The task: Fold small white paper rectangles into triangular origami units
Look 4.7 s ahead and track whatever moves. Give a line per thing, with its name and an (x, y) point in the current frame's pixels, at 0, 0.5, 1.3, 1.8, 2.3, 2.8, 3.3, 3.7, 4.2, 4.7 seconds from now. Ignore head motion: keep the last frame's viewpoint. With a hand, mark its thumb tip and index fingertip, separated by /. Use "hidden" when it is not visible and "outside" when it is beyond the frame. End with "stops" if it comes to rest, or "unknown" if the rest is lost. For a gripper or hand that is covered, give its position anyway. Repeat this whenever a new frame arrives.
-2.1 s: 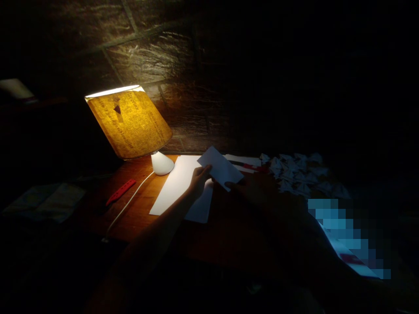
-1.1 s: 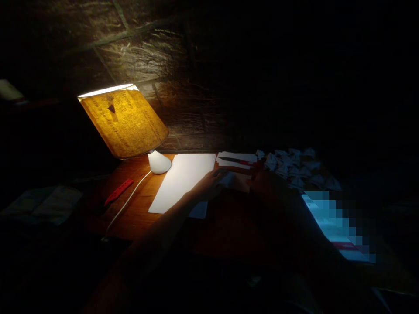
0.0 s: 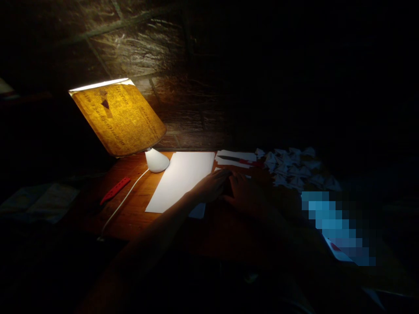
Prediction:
left hand: (221, 185)/(233, 175) (221, 184)/(233, 176) (223, 184)/(235, 177) (222, 184)/(233, 175) (220, 184)/(228, 175) (217, 180)/(220, 171) stops
right hand: (222, 195)/(227, 179) (243, 180)/(238, 177) (243, 186)/(245, 180) (230, 188)/(230, 180) (225, 185)/(232, 178) (242, 180)/(244, 177) (246, 178)/(248, 177) (247, 176)/(250, 177) (247, 177)/(250, 178) (242, 179)/(246, 177)

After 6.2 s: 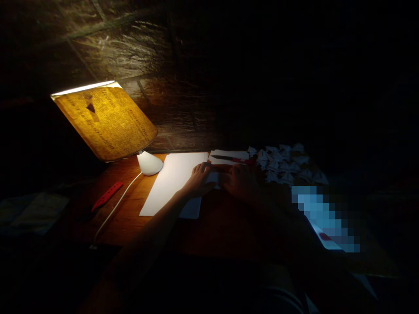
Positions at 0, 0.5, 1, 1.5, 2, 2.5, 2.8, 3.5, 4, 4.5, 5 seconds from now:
small white paper rectangle: (215, 179) (215, 177) (216, 178) (216, 177) (216, 176) (217, 175) (221, 166) (219, 171) (217, 173) (217, 169) (218, 174)
left hand: (214, 183)/(216, 171) (214, 182)/(217, 169) (214, 182)/(217, 170) (216, 183)/(217, 168) (217, 185)/(219, 167) (215, 180)/(215, 162) (213, 172)/(209, 158) (212, 168)/(208, 172) (217, 175)/(215, 176) (216, 173)/(216, 175) (216, 173)/(215, 172)
right hand: (224, 182)/(229, 174) (223, 183)/(228, 172) (222, 184)/(227, 174) (225, 180)/(227, 175) (222, 185)/(226, 173) (223, 181)/(225, 178) (225, 172)/(227, 165) (226, 167)/(225, 167) (218, 175)/(225, 167) (223, 172)/(223, 174) (223, 171)/(225, 178)

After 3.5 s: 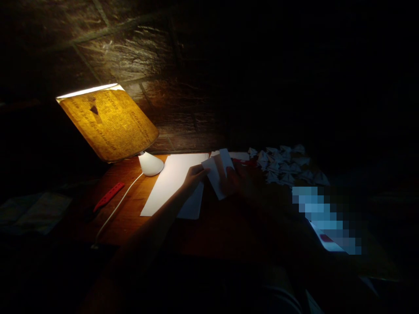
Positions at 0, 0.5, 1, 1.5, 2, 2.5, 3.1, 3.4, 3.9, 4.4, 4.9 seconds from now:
small white paper rectangle: (219, 173) (218, 174) (217, 170) (218, 175) (219, 173) (220, 172) (221, 175) (223, 181) (221, 188) (218, 184) (216, 178)
left hand: (212, 169)/(209, 174) (217, 176)/(215, 178) (216, 174)/(216, 176) (216, 174)/(215, 173) (214, 170)/(212, 172) (212, 169)/(213, 170) (212, 168)/(212, 168) (213, 172)/(213, 172) (219, 184)/(216, 176) (218, 180)/(214, 175) (217, 174)/(213, 173)
right hand: (226, 168)/(225, 169) (218, 176)/(225, 168) (223, 173)/(223, 175) (223, 172)/(225, 179) (227, 172)/(230, 179) (228, 172)/(227, 174) (228, 170)/(227, 172) (230, 171)/(227, 172) (224, 177)/(218, 178) (222, 170)/(220, 173) (220, 177)/(218, 178)

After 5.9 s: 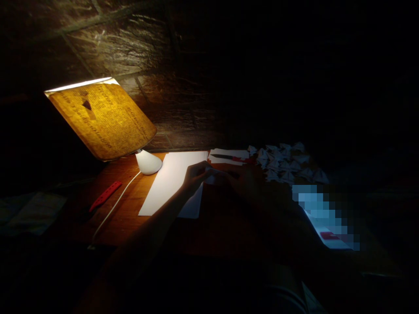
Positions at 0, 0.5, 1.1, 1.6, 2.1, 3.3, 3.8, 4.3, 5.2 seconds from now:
small white paper rectangle: (213, 175) (214, 177) (216, 176) (217, 177) (217, 176) (219, 177) (220, 172) (217, 169) (218, 168)

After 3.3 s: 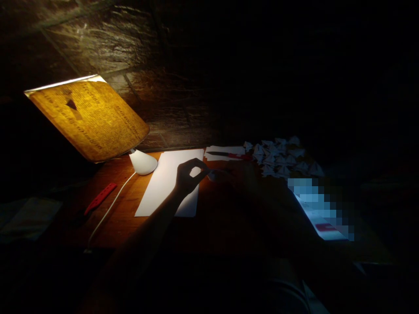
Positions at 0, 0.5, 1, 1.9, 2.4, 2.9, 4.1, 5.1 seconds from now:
small white paper rectangle: (215, 174) (216, 169) (212, 167) (214, 165) (213, 172) (212, 174) stops
right hand: (214, 169)/(219, 175) (216, 169)/(220, 172) (214, 171)/(213, 175) (212, 173)/(210, 177) (212, 171)/(216, 174) stops

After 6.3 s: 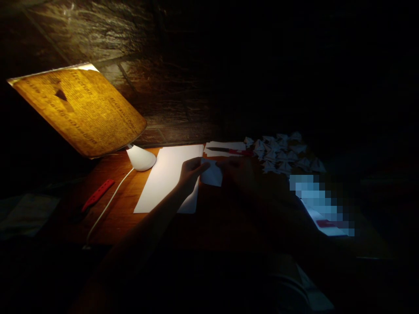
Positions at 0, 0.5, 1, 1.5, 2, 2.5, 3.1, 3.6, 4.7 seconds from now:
small white paper rectangle: (211, 173) (208, 168) (211, 171) (216, 169) (218, 168) (219, 165) (221, 161) (218, 175) (213, 180)
left hand: (212, 164)/(204, 170) (206, 158)/(198, 167) (210, 162)/(202, 170) (213, 163)/(205, 172) (215, 164)/(205, 174) (217, 163)/(206, 174) (214, 161)/(208, 171) (212, 165)/(204, 174) (216, 169)/(210, 174)
right hand: (217, 161)/(219, 168) (208, 169)/(219, 177) (210, 167)/(214, 172) (215, 163)/(218, 168) (217, 159)/(225, 168) (219, 156)/(227, 165) (222, 154)/(228, 162) (216, 163)/(224, 167) (216, 169)/(220, 172)

